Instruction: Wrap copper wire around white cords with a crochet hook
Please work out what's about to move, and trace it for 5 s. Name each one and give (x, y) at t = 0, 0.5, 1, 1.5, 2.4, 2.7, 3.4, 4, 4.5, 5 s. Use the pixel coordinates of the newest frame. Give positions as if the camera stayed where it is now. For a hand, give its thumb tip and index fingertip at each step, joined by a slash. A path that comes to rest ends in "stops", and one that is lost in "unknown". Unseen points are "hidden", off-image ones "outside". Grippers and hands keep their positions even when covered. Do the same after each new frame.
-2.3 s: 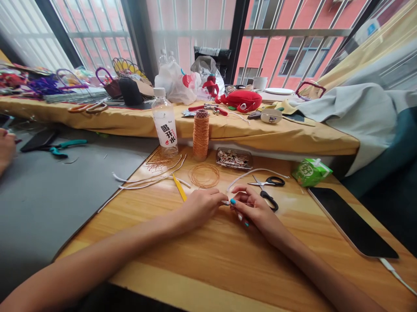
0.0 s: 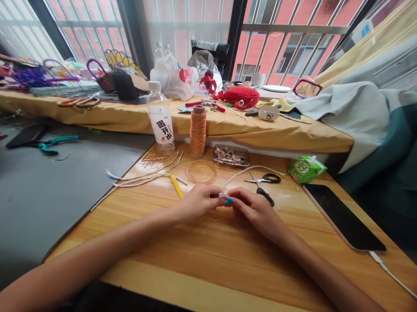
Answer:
short white cord: (225, 198) (224, 196) (228, 198) (234, 194) (236, 200) (238, 201) stops
left hand: (229, 201)/(227, 207) (225, 199)/(225, 203) (226, 201)/(231, 207) (219, 193)/(225, 198) (223, 188)/(222, 189) (218, 188)/(222, 186) (222, 193)/(228, 192) (220, 192)/(227, 193) (221, 193)/(231, 191) (219, 192)/(227, 195)
right hand: (231, 199)/(227, 202) (228, 198)/(227, 201) (227, 197)/(225, 196) (232, 192)/(231, 197) (232, 195)/(234, 201) (233, 196)/(236, 201) (235, 194)/(234, 196) stops

